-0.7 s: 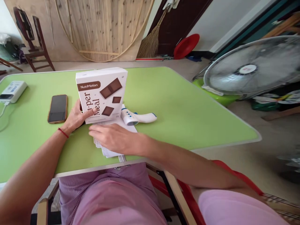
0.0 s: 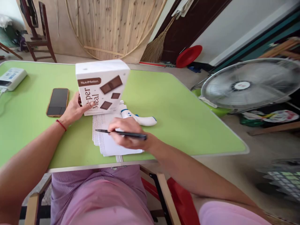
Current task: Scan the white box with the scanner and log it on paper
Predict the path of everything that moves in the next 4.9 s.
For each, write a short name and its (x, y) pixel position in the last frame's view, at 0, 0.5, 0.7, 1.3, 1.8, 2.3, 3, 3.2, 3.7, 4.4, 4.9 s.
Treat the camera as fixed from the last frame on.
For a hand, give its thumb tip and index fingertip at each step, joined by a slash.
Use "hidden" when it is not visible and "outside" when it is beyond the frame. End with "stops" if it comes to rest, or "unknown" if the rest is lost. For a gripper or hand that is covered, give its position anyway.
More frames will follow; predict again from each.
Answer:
black pen: (121, 133) (132, 122) (133, 116) (129, 122) (129, 122) (130, 122) stops
left hand: (96, 103)/(90, 95) (97, 125)/(88, 101) (99, 126)/(88, 101) (99, 125)/(89, 101) (99, 125)/(88, 97) (99, 125)/(88, 103) (99, 125)/(88, 102) (99, 125)/(87, 100) (99, 124)/(87, 102) (99, 125)/(87, 99) (98, 125)/(86, 99)
right hand: (109, 130)/(104, 133) (110, 125)/(110, 123) (110, 123)/(112, 123) (110, 124)/(111, 126) (109, 124)/(111, 126) (110, 124)/(112, 126) stops

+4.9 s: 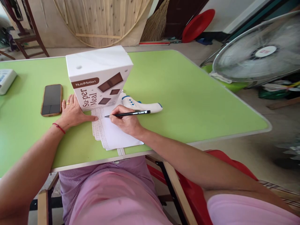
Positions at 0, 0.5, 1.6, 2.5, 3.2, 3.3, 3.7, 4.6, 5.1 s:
white Super Meal box: (99, 78) (99, 78) (98, 78) (103, 90) stops
white and blue handheld scanner: (141, 106) (141, 106) (141, 106) (141, 106) (173, 92) (187, 108) (127, 128) (123, 125) (124, 125)
black pen: (127, 114) (130, 115) (116, 123) (117, 128) stops
left hand: (97, 120)/(82, 94) (98, 120)/(83, 93) (96, 107)/(88, 93) (104, 110)/(97, 98) (101, 112)/(95, 97) (102, 112)/(96, 98) stops
right hand: (110, 116)/(113, 119) (111, 116)/(112, 117) (124, 126)/(119, 125) (125, 127)/(120, 127) (155, 107)/(160, 95) (161, 119)/(152, 103) (119, 131)/(113, 126) (112, 130)/(114, 132) (112, 130)/(114, 132)

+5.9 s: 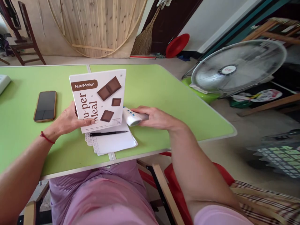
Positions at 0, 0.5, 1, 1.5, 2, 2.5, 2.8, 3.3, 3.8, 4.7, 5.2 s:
white Super Meal box: (98, 100) (97, 95) (95, 92) (99, 91) stops
black pen: (109, 133) (109, 133) (122, 115) (126, 124) (124, 124) (123, 125) (125, 124) stops
right hand: (135, 123)/(125, 113) (125, 129)/(121, 128) (122, 127)/(123, 130) (102, 125)/(103, 124) (105, 125)/(106, 127) (104, 125)/(106, 128) (105, 125)/(107, 127) (105, 125)/(107, 127) stops

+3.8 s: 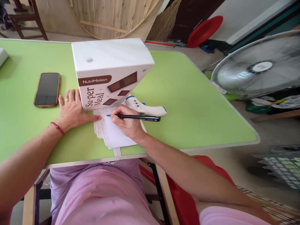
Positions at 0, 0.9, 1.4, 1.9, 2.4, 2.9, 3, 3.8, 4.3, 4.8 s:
white Super Meal box: (111, 74) (111, 74) (111, 74) (111, 74) (111, 74) (106, 73) (106, 73) (112, 84) stops
white and blue handheld scanner: (144, 109) (144, 109) (144, 109) (144, 109) (144, 109) (144, 109) (144, 109) (138, 108) (151, 131) (132, 127)
black pen: (134, 117) (135, 117) (135, 118) (135, 118) (138, 133) (125, 126) (122, 125) (126, 132) stops
left hand: (100, 119)/(86, 93) (99, 118)/(86, 93) (100, 119)/(86, 94) (99, 119)/(85, 94) (99, 119)/(85, 94) (97, 104)/(89, 87) (98, 103)/(87, 88) (104, 105)/(93, 98) stops
right hand: (112, 116)/(114, 119) (113, 116)/(116, 118) (113, 115)/(116, 118) (113, 116)/(115, 118) (127, 119)/(121, 120) (140, 125)/(133, 122) (135, 127)/(128, 124) (143, 115)/(136, 101) (131, 141)/(124, 135) (118, 132)/(115, 133)

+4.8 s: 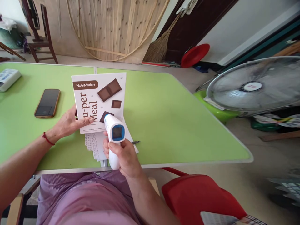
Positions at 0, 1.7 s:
white and blue handheld scanner: (114, 138) (131, 120)
right hand: (105, 142)/(105, 144) (133, 123)/(123, 114)

